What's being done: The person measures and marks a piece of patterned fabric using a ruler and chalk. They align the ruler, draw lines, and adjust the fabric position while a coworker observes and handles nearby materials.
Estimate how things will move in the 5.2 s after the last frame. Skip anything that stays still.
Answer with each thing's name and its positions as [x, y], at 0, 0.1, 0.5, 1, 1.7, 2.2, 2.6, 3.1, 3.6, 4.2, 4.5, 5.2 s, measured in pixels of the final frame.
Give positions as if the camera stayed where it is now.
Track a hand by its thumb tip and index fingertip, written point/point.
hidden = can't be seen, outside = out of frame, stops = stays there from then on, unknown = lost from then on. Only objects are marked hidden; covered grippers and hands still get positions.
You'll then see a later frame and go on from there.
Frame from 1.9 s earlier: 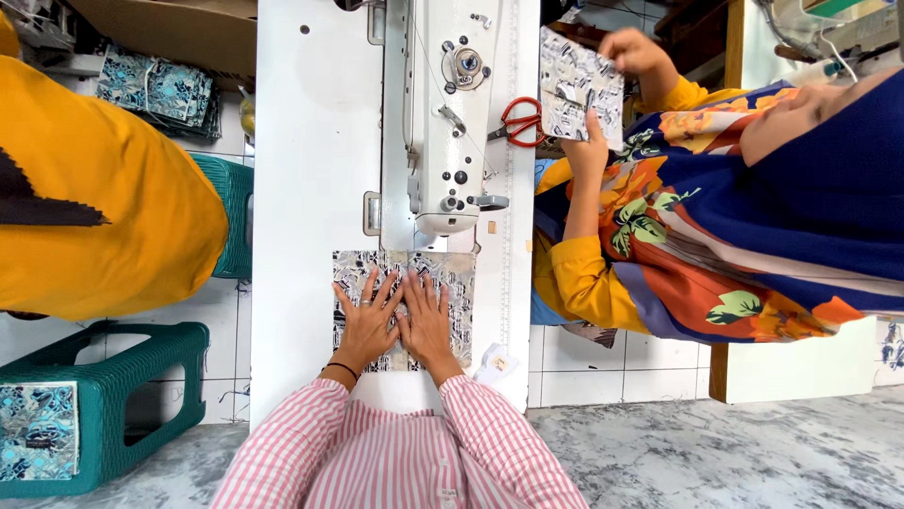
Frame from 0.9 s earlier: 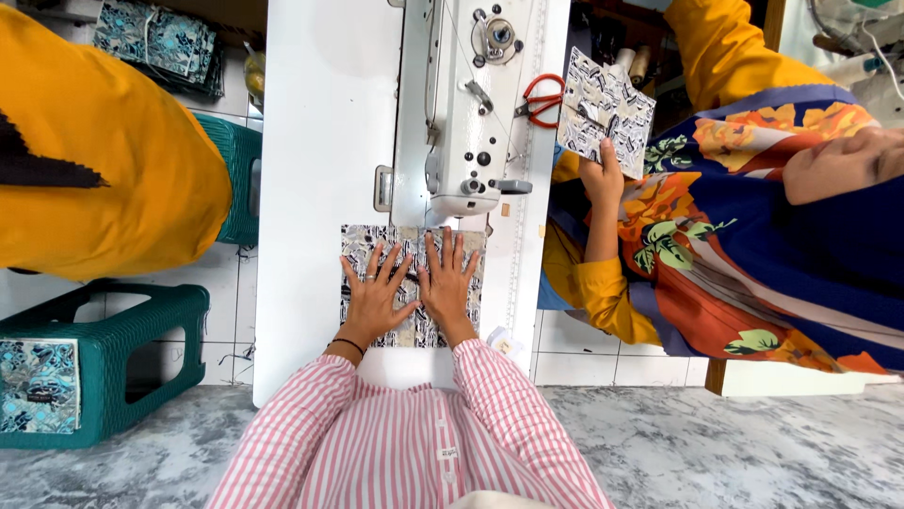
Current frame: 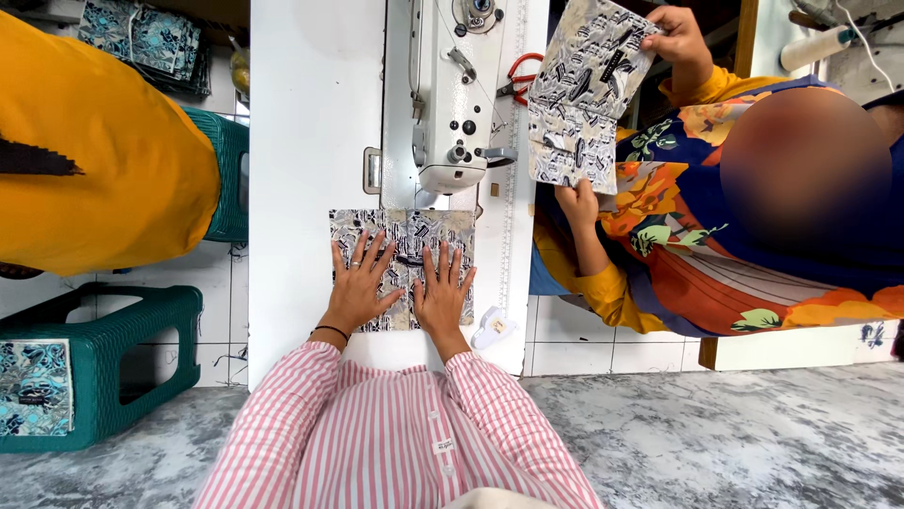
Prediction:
patterned fabric piece with white backing: [401, 269] [402, 268] [401, 269] [401, 269] [373, 348] [375, 358] [386, 361] [395, 364] [400, 366] [410, 363] [410, 364] [407, 371]
left hand: [405, 290]/[393, 241] [404, 290]/[392, 241] [400, 289]/[412, 262] [399, 284]/[408, 259] [304, 299]/[325, 274] [308, 336]/[294, 283] [317, 341]/[306, 282] [325, 343]/[314, 285] [329, 347]/[318, 288] [342, 352]/[341, 303] [339, 340]/[341, 305] [337, 329]/[338, 323]
right hand: [417, 280]/[427, 247] [418, 279]/[427, 247] [415, 279]/[430, 245] [441, 266]/[474, 248] [376, 396]/[340, 384] [461, 336]/[454, 310] [477, 329]/[469, 326] [492, 325]/[483, 325] [506, 321]/[491, 331] [515, 321]/[503, 331] [515, 325]/[500, 331] [511, 327]/[494, 334]

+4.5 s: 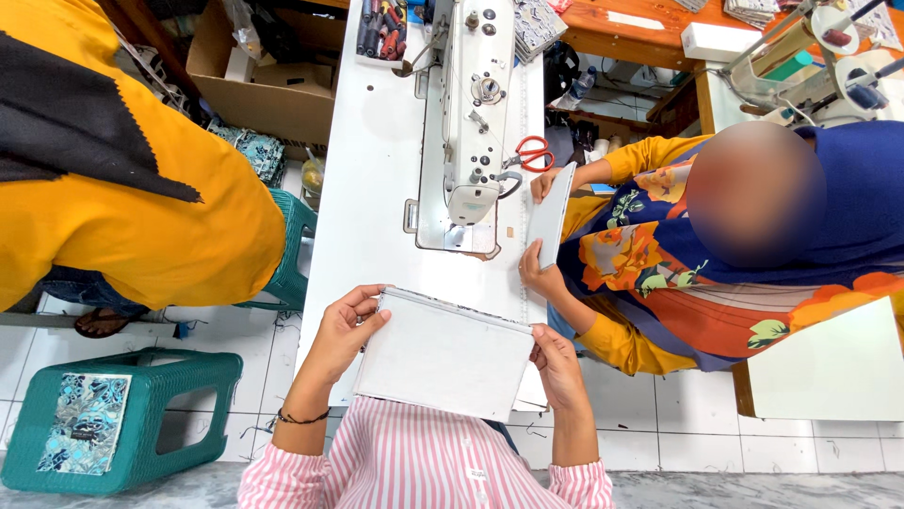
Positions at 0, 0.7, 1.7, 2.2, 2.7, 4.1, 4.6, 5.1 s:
patterned fabric piece with white backing: [445, 353] [442, 359] [450, 288] [466, 304] [438, 369] [431, 370] [429, 369] [424, 362]
left hand: [389, 315]/[392, 290] [387, 307]/[387, 307] [407, 328]/[404, 323] [416, 351]/[421, 345] [429, 342]/[430, 324] [427, 328]/[423, 326] [419, 323]/[414, 322] [370, 303]/[369, 305]
right hand: [538, 329]/[524, 337] [534, 330]/[519, 338] [476, 359]/[478, 343] [462, 358]/[465, 348] [464, 357]/[466, 351] [461, 355]/[454, 312] [456, 351]/[450, 318] [498, 363]/[500, 359]

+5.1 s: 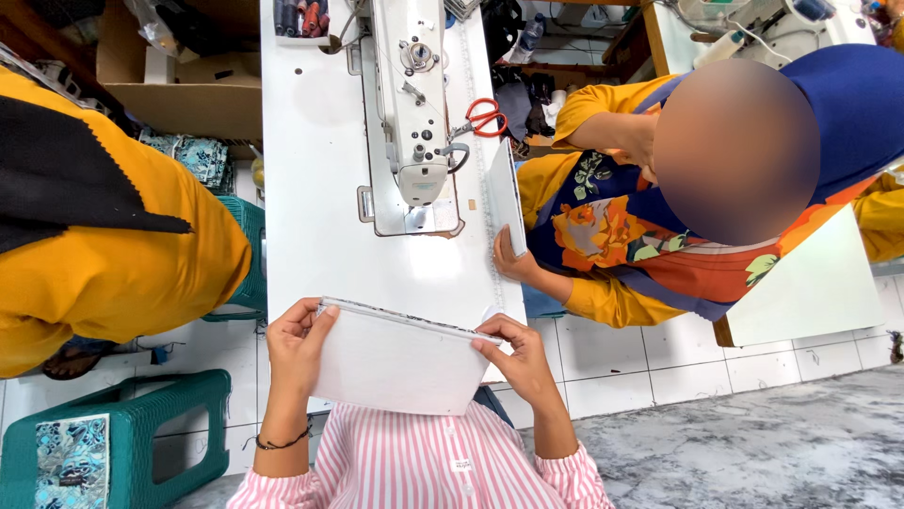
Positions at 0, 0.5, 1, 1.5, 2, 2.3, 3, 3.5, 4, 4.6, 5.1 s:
patterned fabric piece with white backing: [400, 358] [406, 364] [414, 335] [422, 309] [439, 300] [448, 300] [435, 367] [435, 381] [412, 317] [405, 275] [405, 275]
white retractable tape measure: [492, 315] [492, 315] hidden hidden hidden hidden hidden hidden hidden [481, 330] [560, 447]
left hand: [334, 310]/[334, 311] [327, 310]/[327, 304] [345, 358]/[341, 346] [356, 378]/[343, 380] [356, 373]/[340, 383] [342, 364]/[336, 381] [357, 340]/[336, 298] [357, 331]/[346, 301] [349, 285]/[341, 273] [343, 282]/[323, 257] [330, 395]/[301, 369]
right hand: [473, 344]/[476, 339] [482, 342]/[485, 340] [496, 361]/[500, 347] [512, 358]/[520, 356] [529, 352]/[539, 360] [534, 360]/[541, 370] [531, 340]/[538, 323] [529, 331]/[531, 317] [493, 299]/[500, 282] [474, 341]/[482, 313] [545, 408]/[546, 417]

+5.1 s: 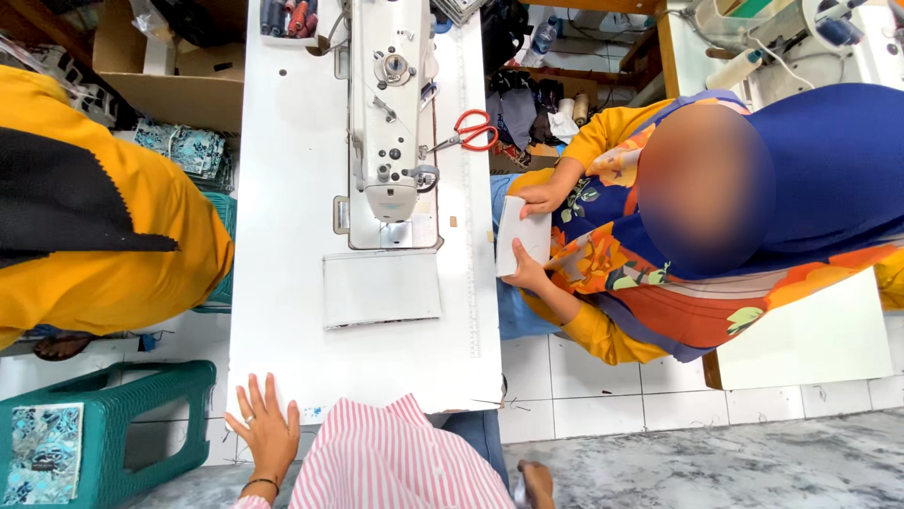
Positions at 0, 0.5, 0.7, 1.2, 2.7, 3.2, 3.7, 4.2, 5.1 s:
white retractable tape measure: [520, 492] [582, 470] [561, 441] [407, 432] [393, 436] [391, 437] [393, 436] [392, 436] [386, 433]
left hand: [294, 405]/[269, 376] [383, 369]/[372, 358] [496, 415]/[501, 392] [389, 409]/[397, 401] [387, 271]/[386, 264] stops
right hand: [512, 447]/[514, 456] [560, 447]/[553, 443] [558, 445]/[533, 412] [395, 409]/[400, 394] [383, 440]/[390, 424] [384, 440]/[390, 426] [388, 443]/[393, 425] [385, 440]/[391, 425] [379, 437]/[382, 421]

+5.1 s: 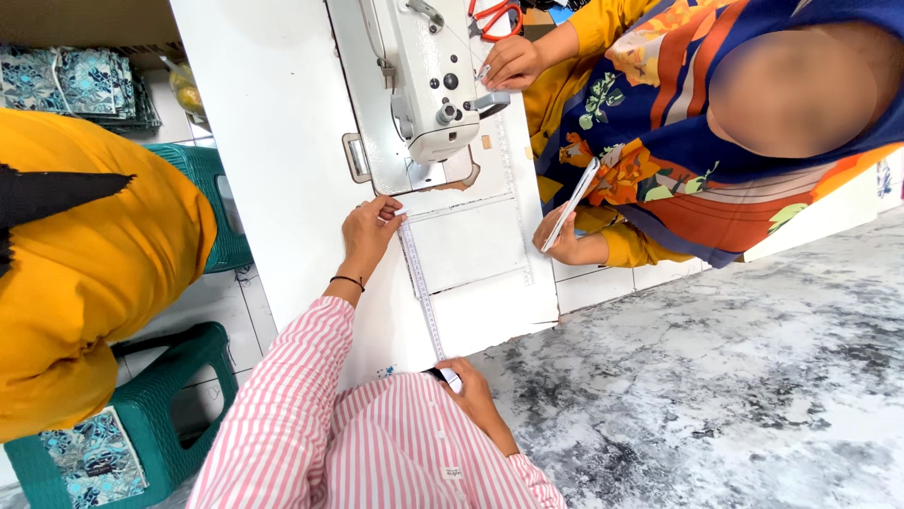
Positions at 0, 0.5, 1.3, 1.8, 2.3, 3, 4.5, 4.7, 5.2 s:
white retractable tape measure: [451, 378] [450, 378] [424, 273] [419, 251] [419, 254] [420, 256] [411, 245] stops
right hand: [440, 380]/[438, 365] [440, 379]/[439, 365] [424, 275]/[422, 261] [408, 250]/[419, 243] [412, 254]/[419, 245] [413, 255]/[419, 244] [413, 263]/[409, 229] stops

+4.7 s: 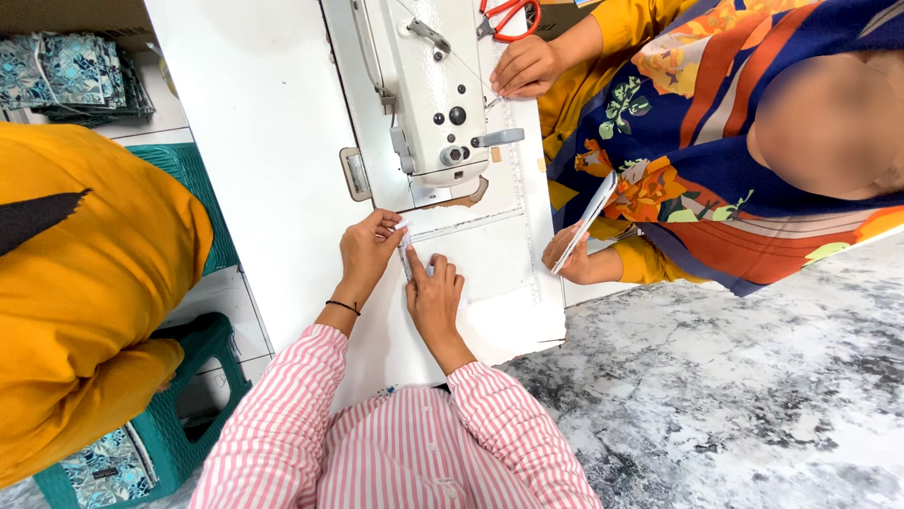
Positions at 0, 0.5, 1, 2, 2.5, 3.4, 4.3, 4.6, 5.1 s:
white retractable tape measure: [412, 264] [412, 266] [412, 266] [450, 271] [450, 279] [449, 276] [450, 326] [448, 350] [435, 368]
left hand: [405, 229]/[397, 221] [404, 229]/[396, 221] [404, 230]/[398, 221] [424, 223]/[419, 215] [427, 226]/[421, 218] [430, 224]/[425, 215] [399, 256]/[396, 240] [400, 294]/[400, 286] [414, 362]/[427, 353]
right hand: [415, 282]/[411, 247] [409, 281]/[411, 249] [409, 281]/[411, 249] [436, 265]/[446, 275] [442, 273]/[444, 277] [440, 273]/[445, 273] [442, 328]/[450, 328] [438, 349]/[441, 348] [424, 359]/[425, 356]

